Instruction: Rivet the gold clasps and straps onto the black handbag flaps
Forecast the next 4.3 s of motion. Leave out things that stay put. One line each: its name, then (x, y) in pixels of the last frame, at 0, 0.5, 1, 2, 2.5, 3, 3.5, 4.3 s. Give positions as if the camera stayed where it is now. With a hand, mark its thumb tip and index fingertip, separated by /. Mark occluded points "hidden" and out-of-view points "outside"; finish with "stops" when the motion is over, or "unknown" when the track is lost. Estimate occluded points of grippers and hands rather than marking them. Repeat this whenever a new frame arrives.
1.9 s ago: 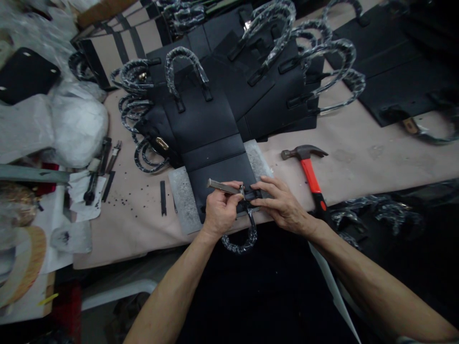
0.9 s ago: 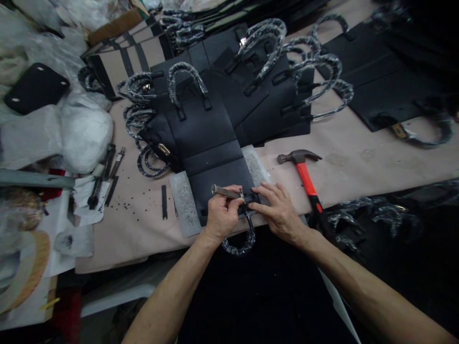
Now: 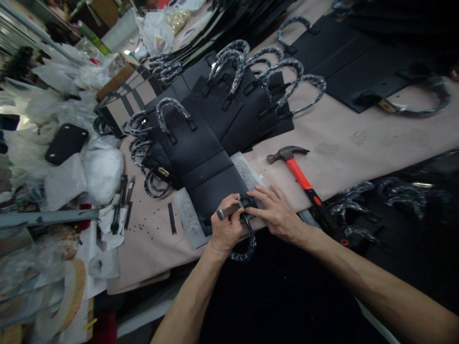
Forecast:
claw hammer with red and black handle: (301, 178) (301, 178) (301, 178) (298, 177) (363, 165) (412, 213) (414, 244) (300, 175)
silver two-pronged punch: (230, 210) (239, 216) (237, 208) (231, 218) (227, 218) (227, 219) (226, 223) (225, 227)
right hand: (266, 213)/(245, 209) (264, 212)/(245, 209) (265, 213)/(245, 208) (305, 192)/(305, 182) (335, 209)/(331, 214) (354, 299)/(366, 281) (355, 271)/(359, 280) (263, 204)/(258, 186)

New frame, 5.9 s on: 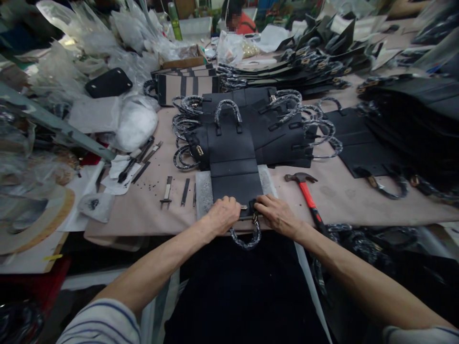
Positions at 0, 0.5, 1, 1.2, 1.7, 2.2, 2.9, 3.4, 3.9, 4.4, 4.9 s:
flat black slot punch: (185, 192) (185, 192) (185, 192) (185, 192) (186, 189) (211, 186) (226, 202) (228, 203) (233, 205) (229, 204) (225, 192)
left hand: (232, 212)/(233, 211) (224, 216)/(226, 216) (197, 198)/(202, 194) (173, 193)/(175, 190) (185, 199)/(183, 196) (219, 193)/(213, 189) (233, 204)/(231, 201) (235, 205)/(233, 203) (238, 206)/(239, 203) (235, 205)/(234, 202) (235, 196)/(225, 191)
right hand: (262, 209)/(254, 209) (261, 214)/(256, 214) (260, 206)/(252, 200) (256, 198)/(252, 197) stops

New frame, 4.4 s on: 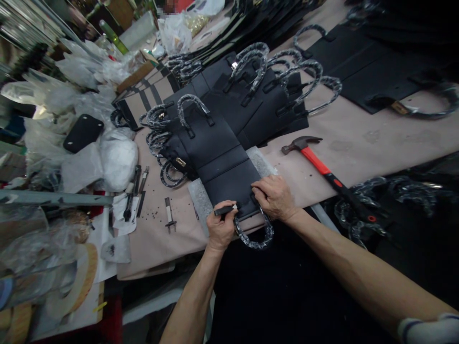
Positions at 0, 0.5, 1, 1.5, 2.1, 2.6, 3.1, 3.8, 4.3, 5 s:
flat black slot punch: (226, 209) (211, 201) (207, 207) (216, 204) (224, 210) (222, 206) (226, 205) (229, 199) (227, 203) (228, 205)
left hand: (234, 208)/(231, 205) (223, 204)/(214, 200) (224, 203)/(218, 206) (229, 204)/(221, 199) (233, 210)/(230, 207) (232, 207)/(231, 204) (234, 207)/(234, 204) stops

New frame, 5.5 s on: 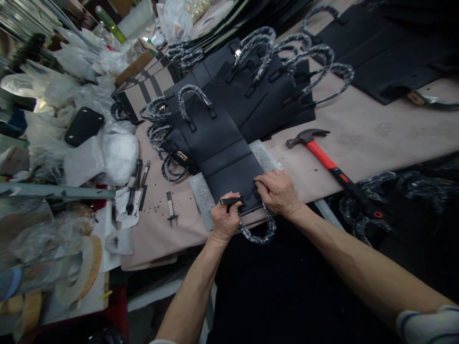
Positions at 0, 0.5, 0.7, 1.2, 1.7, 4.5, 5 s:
claw hammer with red and black handle: (328, 162) (328, 162) (328, 162) (328, 162) (322, 167) (413, 135) (413, 135)
right hand: (258, 182)/(255, 182) (258, 182)/(255, 183) (259, 182)/(255, 183) (289, 175)/(283, 170) (324, 182)/(333, 180) unknown

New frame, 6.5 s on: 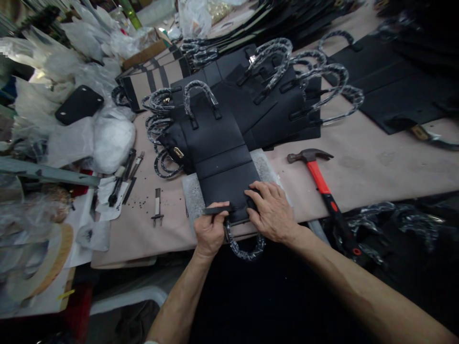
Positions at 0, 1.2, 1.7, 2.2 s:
flat black slot punch: (217, 210) (232, 203) (234, 202) (235, 204)
left hand: (223, 210)/(224, 206) (236, 204)/(239, 202) stops
right hand: (249, 208)/(245, 193) (250, 208)/(246, 193) (294, 195)/(294, 181) (312, 189)/(316, 194)

